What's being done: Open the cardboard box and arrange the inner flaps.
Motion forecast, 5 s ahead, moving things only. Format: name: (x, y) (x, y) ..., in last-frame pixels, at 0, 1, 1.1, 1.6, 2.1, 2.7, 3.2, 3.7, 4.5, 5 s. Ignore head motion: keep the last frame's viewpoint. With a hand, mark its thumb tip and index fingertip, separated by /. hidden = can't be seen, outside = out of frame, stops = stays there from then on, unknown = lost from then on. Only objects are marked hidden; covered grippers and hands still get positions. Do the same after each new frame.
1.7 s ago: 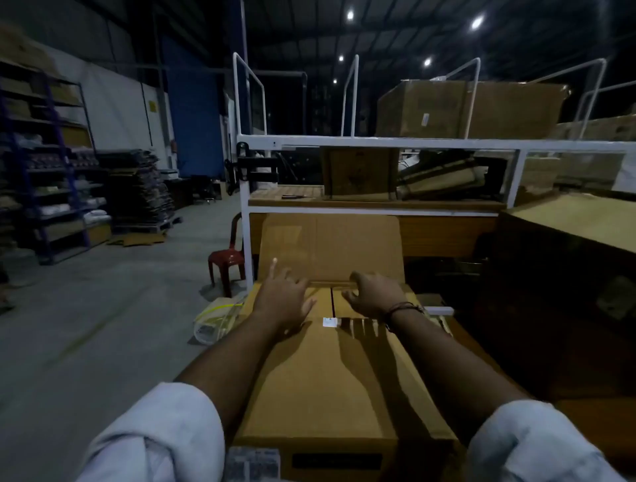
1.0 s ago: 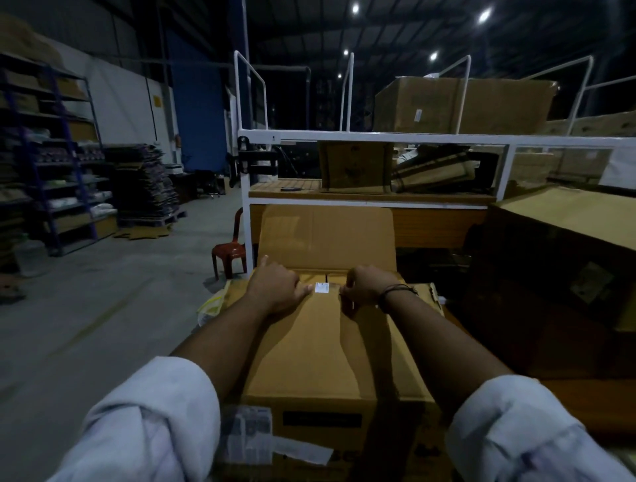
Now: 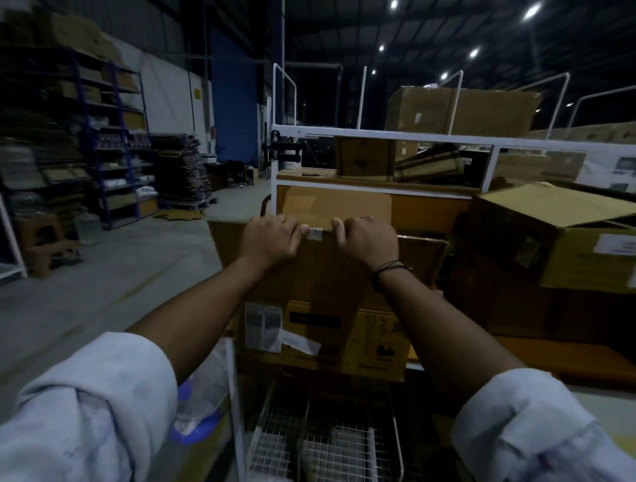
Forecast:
large brown cardboard box: (326, 293) (327, 298) (328, 298) (335, 301) (335, 302) (337, 307) (327, 312) (323, 308) (319, 314) (321, 309)
left hand: (304, 225)/(292, 232) (301, 348)/(301, 305) (303, 337)/(301, 294) (297, 304)/(301, 291) (263, 280)/(258, 260) (255, 289)/(251, 268) (315, 283)/(316, 263) (380, 300)/(382, 282) (360, 304)/(350, 313) (308, 316)/(291, 308)
right hand: (335, 219)/(348, 241) (305, 327)/(319, 307) (304, 308)/(319, 298) (304, 234)/(306, 236) (254, 242)/(248, 249) (258, 277)/(263, 285) (324, 270)/(343, 252) (395, 283)/(410, 279) (368, 289)/(372, 292) (318, 314)/(338, 312)

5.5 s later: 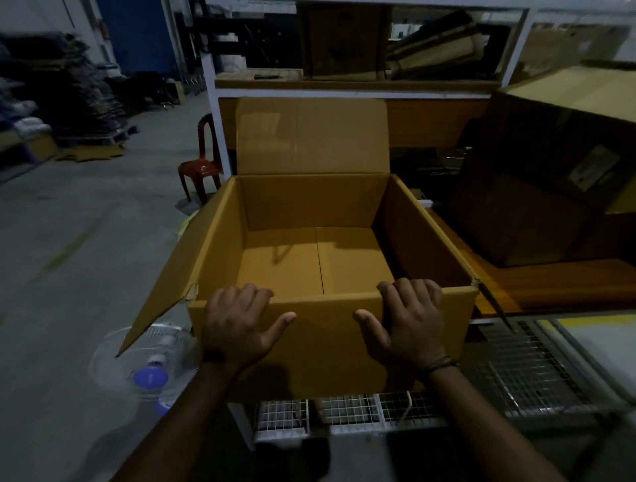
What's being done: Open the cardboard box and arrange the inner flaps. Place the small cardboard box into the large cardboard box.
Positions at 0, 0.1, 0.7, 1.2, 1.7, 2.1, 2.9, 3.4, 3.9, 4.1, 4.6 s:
large brown cardboard box: (320, 273) (319, 274) (312, 278) (295, 273) (320, 333) stops
cardboard box with two white labels: (566, 134) (566, 134) (566, 134) (566, 134) (566, 134) outside outside outside outside outside outside
left hand: (289, 309)/(263, 299) (276, 311)/(247, 300) (289, 301)/(273, 301) (401, 276)/(387, 276) (580, 209)/(553, 201) outside (601, 152)/(609, 118) (548, 140)/(559, 106) (574, 169)/(557, 113) (573, 170)/(559, 112) (507, 169)/(495, 98)
right hand: (363, 305)/(387, 288) (372, 305)/(399, 290) (379, 304)/(395, 292) (443, 286)/(458, 265) (611, 223)/(629, 205) outside outside outside outside outside outside

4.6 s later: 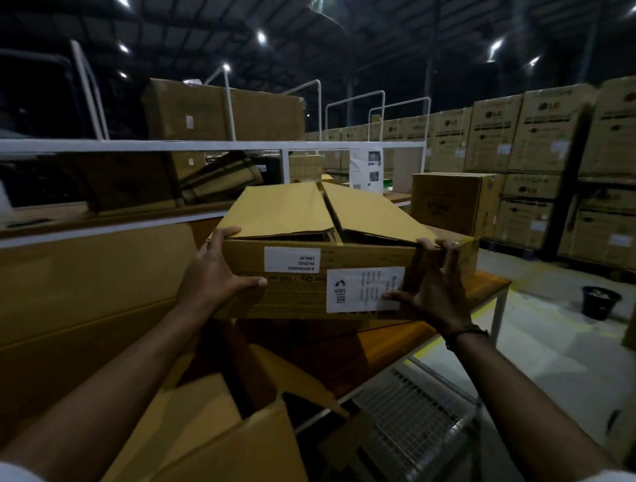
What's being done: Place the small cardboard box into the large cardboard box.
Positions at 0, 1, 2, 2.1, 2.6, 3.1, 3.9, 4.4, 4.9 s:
cardboard box with two white labels: (323, 256) (89, 354) (102, 409) (102, 404) (119, 399) (139, 392) (127, 394) (120, 394) (116, 397)
left hand: (266, 282)/(238, 229) outside outside/(20, 474) outside/(70, 452) (227, 400)/(218, 364) (288, 383)/(274, 351) (201, 403)/(178, 385) outside outside
right hand: (384, 290)/(415, 242) (186, 400)/(208, 317) (182, 435)/(191, 411) (154, 461)/(160, 447) (245, 367)/(246, 331) (282, 352)/(282, 348) (206, 360)/(206, 340) outside outside

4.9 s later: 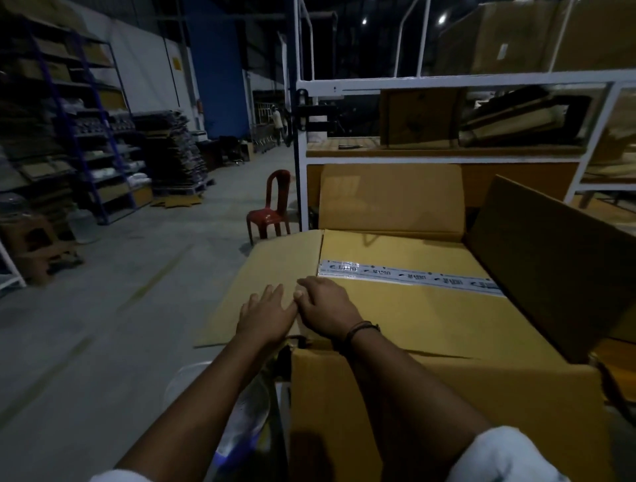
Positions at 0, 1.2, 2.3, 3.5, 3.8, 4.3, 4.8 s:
cardboard box with two white labels: (407, 293) (425, 279) (425, 334) (426, 342) (427, 340) (399, 324) (397, 320)
left hand: (299, 296)/(281, 282) (382, 216)/(369, 234) (388, 430)/(373, 341) (370, 398)/(352, 357) (416, 333)/(390, 345) (435, 351)/(417, 334) (428, 337)/(411, 339)
right hand: (299, 290)/(300, 284) (397, 225)/(404, 236) (407, 438)/(435, 344) (488, 396)/(506, 353) (486, 393)/(503, 347) (499, 409)/(501, 374) (407, 286)/(425, 290)

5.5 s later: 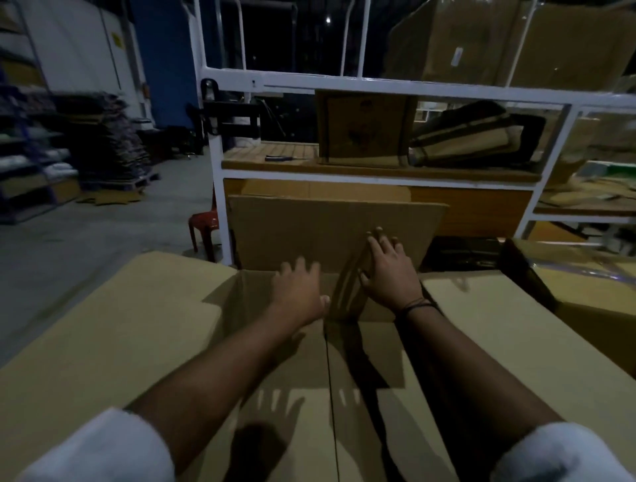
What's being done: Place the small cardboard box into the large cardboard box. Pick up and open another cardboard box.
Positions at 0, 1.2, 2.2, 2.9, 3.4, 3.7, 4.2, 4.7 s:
cardboard box with two white labels: (328, 338) (320, 320) (325, 327) (328, 338) stops
small taped yellowish cardboard box: (586, 293) (586, 293) (586, 293) (586, 293) (586, 293) (586, 293) (551, 321) (537, 320)
left hand: (329, 296)/(316, 262) (266, 265)/(250, 234) (282, 271)/(274, 229) (399, 298)/(394, 261) (579, 321)/(561, 282) (630, 327)/(604, 283) (629, 333)/(588, 297) (632, 340)/(597, 300)
right hand: (357, 272)/(369, 234) (370, 260)/(388, 230) (378, 276)/(391, 239) (461, 300)/(482, 261) (627, 331)/outside outside outside outside

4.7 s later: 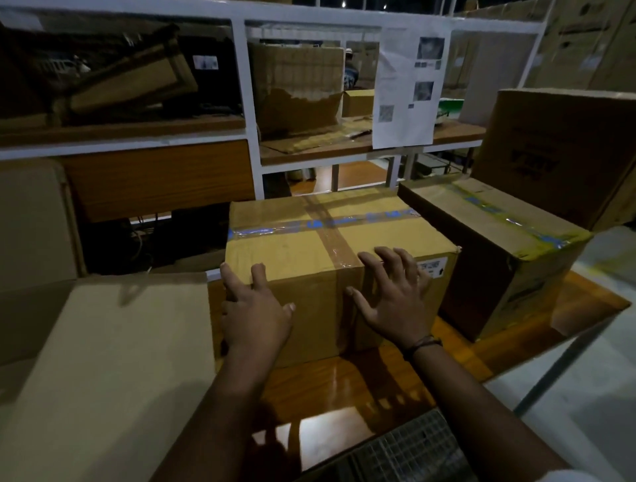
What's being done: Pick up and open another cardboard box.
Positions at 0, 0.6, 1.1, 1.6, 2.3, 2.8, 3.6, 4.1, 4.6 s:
small taped yellowish cardboard box: (333, 268) (344, 268) (362, 266) (356, 230) (365, 263) (356, 264) (380, 304) (381, 305) (370, 305)
left hand: (293, 301)/(260, 264) (298, 313)/(262, 277) (309, 312)/(256, 279) (278, 242)/(219, 227) (254, 246)/(211, 238) (307, 298)/(229, 288) (408, 296)/(400, 262) (345, 272)/(314, 230) (264, 310)/(206, 303)
right hand: (352, 290)/(365, 255) (400, 279)/(430, 242) (417, 299)/(450, 246) (414, 224)/(424, 196) (432, 204)/(437, 191) (416, 268)/(455, 228) (355, 277)/(345, 256) (359, 268)/(347, 251) (358, 270)/(347, 255)

